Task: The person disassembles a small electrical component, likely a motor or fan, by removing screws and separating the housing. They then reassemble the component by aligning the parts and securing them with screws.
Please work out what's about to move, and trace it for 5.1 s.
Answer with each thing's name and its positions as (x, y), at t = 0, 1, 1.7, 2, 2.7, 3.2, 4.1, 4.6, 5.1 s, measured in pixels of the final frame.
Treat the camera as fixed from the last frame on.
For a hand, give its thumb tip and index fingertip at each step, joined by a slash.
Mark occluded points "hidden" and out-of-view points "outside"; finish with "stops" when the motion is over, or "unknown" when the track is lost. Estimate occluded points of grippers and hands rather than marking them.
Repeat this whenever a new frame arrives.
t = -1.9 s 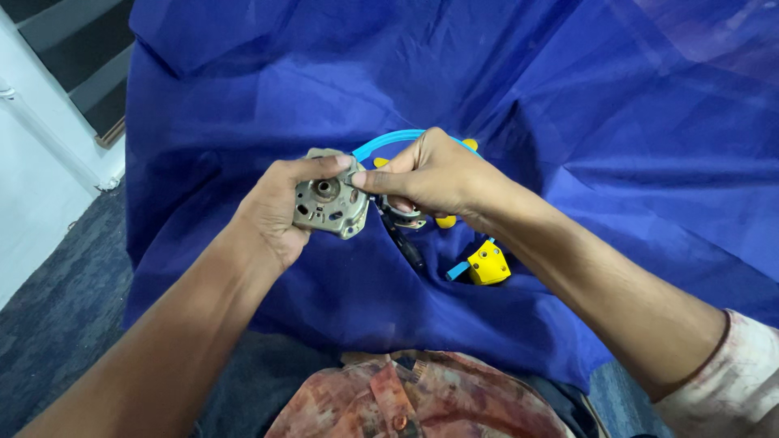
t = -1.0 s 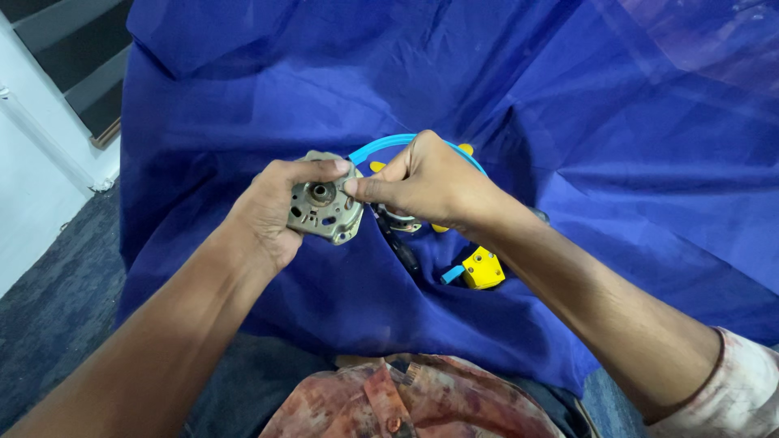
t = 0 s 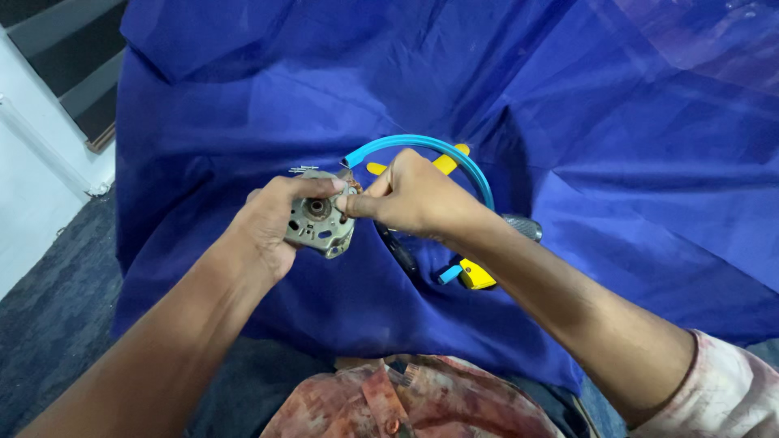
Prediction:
grey metal motor housing cover: (320, 215) (304, 173) (325, 165) (323, 165) (333, 177) (334, 180) (339, 183) (348, 192) (340, 192)
black-handled screwdriver: (456, 219) (409, 231) (426, 228) (420, 232) (424, 218) (424, 216) (434, 209) (430, 214) (411, 216)
left hand: (333, 185)/(333, 183) (297, 134)/(297, 145) (323, 128)/(321, 129) (325, 132)/(324, 142) (332, 147)/(336, 146) (337, 149)/(344, 152) (337, 155)/(348, 154) (343, 174)/(352, 164) (331, 162)/(340, 158)
right hand: (345, 206)/(380, 232) (357, 169)/(366, 195) (365, 153)/(362, 169) (359, 165)/(361, 179) (378, 140)/(362, 149) (376, 135)/(361, 147) (364, 165)/(354, 146) (367, 160)/(354, 147) (361, 166)/(348, 148)

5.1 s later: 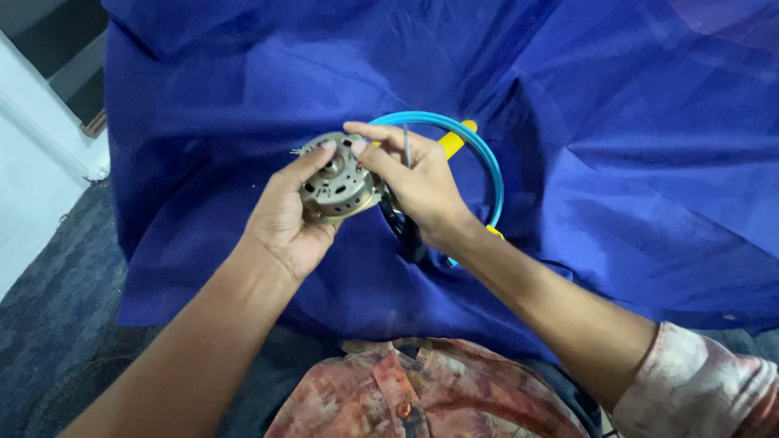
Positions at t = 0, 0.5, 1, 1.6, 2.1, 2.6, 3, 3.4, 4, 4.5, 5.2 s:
grey metal motor housing cover: (337, 178) (336, 182) (331, 186) (338, 184) (333, 186) (332, 177) (333, 177) (332, 182) (314, 182) (312, 179) (321, 183)
black-handled screwdriver: (411, 201) (408, 204) (408, 211) (412, 208) (415, 205) (416, 197) (415, 196) (416, 200) (413, 219) (407, 204) (448, 191)
left hand: (327, 145)/(337, 142) (330, 167)/(339, 158) (331, 174)/(334, 164) (331, 176)/(337, 166) (330, 173)/(334, 164) (318, 160)/(336, 152) (330, 167)/(336, 157) (331, 172)/(338, 161) (317, 153)/(325, 151) (308, 146)/(320, 145) (325, 148)/(332, 149)
right hand: (358, 149)/(345, 130) (363, 164)/(352, 144) (363, 175)/(352, 154) (363, 169)/(354, 148) (360, 175)/(354, 154) (360, 169)/(355, 144) (359, 170)/(357, 143) (357, 174)/(355, 148) (410, 167)/(390, 191) (375, 151)/(364, 168) (351, 175)/(339, 166)

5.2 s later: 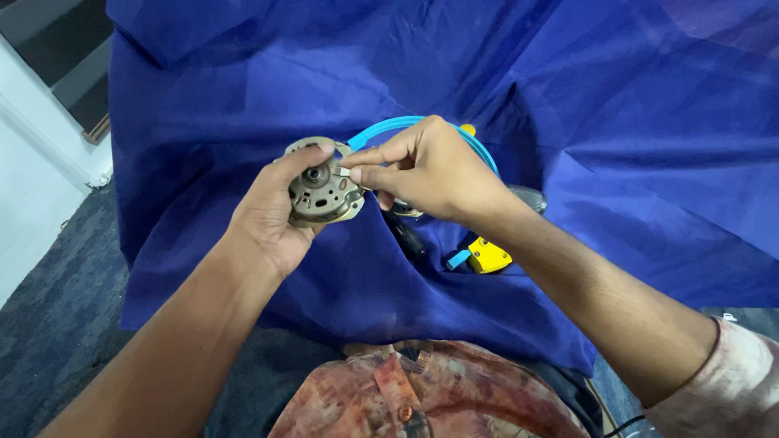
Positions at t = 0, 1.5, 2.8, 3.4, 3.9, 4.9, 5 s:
grey metal motor housing cover: (321, 183) (312, 187) (317, 201) (322, 199) (328, 191) (332, 194) (314, 176)
black-handled screwdriver: (448, 190) (423, 193) (454, 215) (443, 212) (451, 215) hidden hidden
left hand: (325, 148)/(332, 149) (317, 154)/(323, 151) (325, 172)/(331, 168) (326, 165)/(332, 166) (323, 155)/(326, 156) (323, 155)/(329, 156) (295, 137)/(306, 141)
right hand: (351, 175)/(339, 166) (347, 184)/(334, 176) (347, 195)/(341, 187) (359, 185)/(345, 176) (362, 185)/(349, 175) (346, 175)/(339, 163) (356, 164)/(348, 156)

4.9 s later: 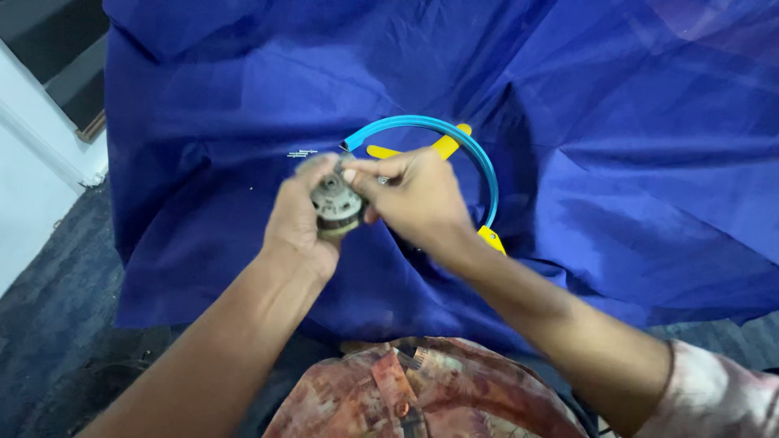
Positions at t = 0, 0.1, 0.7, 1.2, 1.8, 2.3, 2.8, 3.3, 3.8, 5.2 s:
grey metal motor housing cover: (333, 195) (316, 177) (326, 189) (328, 193) (326, 195) (321, 196) (320, 202) (330, 207) (327, 193) (327, 187)
black-handled screwdriver: hidden hidden (443, 188) (460, 178) (457, 196) (459, 199) (455, 211) (451, 209) hidden (457, 205)
left hand: (325, 155)/(331, 156) (298, 138)/(309, 142) (322, 150)/(331, 153) (330, 152)/(340, 156) (332, 157)/(341, 160) (325, 162)/(335, 162) (331, 165)/(340, 167) (335, 166)/(348, 167) (330, 155)/(338, 156) (330, 151)/(338, 152)
right hand: (348, 177)/(341, 164) (359, 166)/(350, 157) (362, 174)/(349, 160) (361, 178)/(348, 167) (361, 184)/(350, 173) (355, 186)/(344, 173) (354, 190)/(347, 180) (352, 187)/(338, 178) (355, 180)/(344, 179) (360, 174)/(352, 168)

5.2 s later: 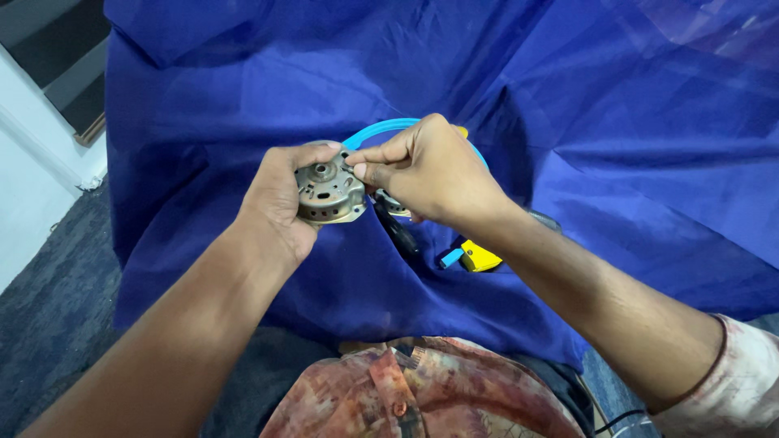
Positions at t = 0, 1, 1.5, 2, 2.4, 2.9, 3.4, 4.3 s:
grey metal motor housing cover: (327, 184) (320, 185) (321, 193) (326, 199) (323, 209) (307, 195) (317, 207) (309, 214)
black-handled screwdriver: (458, 200) (458, 206) (468, 197) (478, 192) (454, 218) (459, 201) (437, 206) (439, 207)
left hand: (330, 147)/(338, 149) (321, 149)/(330, 149) (325, 155)/(333, 156) (333, 164)/(337, 162) (334, 175)/(333, 179) (317, 207)/(297, 192) (345, 225)/(312, 202) (303, 218)/(286, 207)
right hand: (361, 170)/(352, 164) (351, 175)/(337, 160) (352, 179)/(340, 168) (357, 183)/(346, 178) (362, 195)/(349, 192) (435, 145)/(429, 149) (427, 154)/(432, 152) (343, 176)/(353, 156)

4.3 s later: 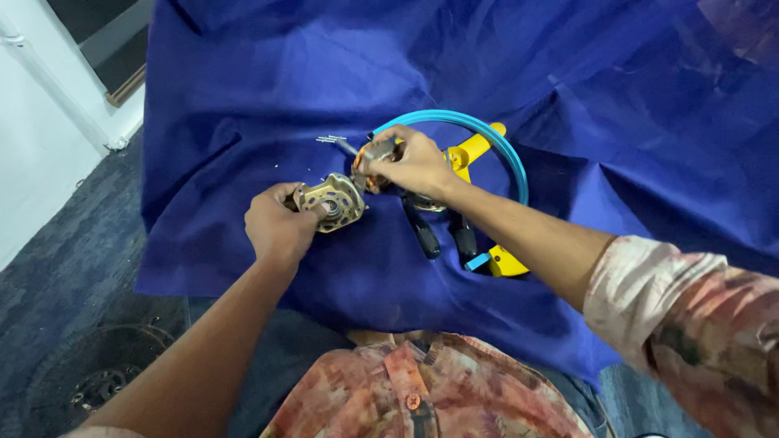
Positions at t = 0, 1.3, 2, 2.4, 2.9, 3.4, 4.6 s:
grey metal motor housing cover: (330, 203) (343, 214) (342, 212) (344, 213) (341, 212) (343, 211) (364, 158)
copper-wound stator with rotor shaft: (376, 164) (356, 185) (354, 199) (359, 202) (354, 198) (353, 200) (390, 170)
left hand: (324, 207)/(307, 194) (318, 203)/(314, 201) (305, 204)/(308, 197) (306, 207)/(306, 205) (304, 201)/(307, 198) (321, 192)/(308, 203) (349, 149)/(338, 136)
right hand: (366, 167)/(377, 148) (343, 193)/(360, 170) (349, 230)/(354, 172) (354, 232)/(343, 170) (354, 225)/(333, 171) (359, 234)/(339, 180) (399, 151)/(387, 128)

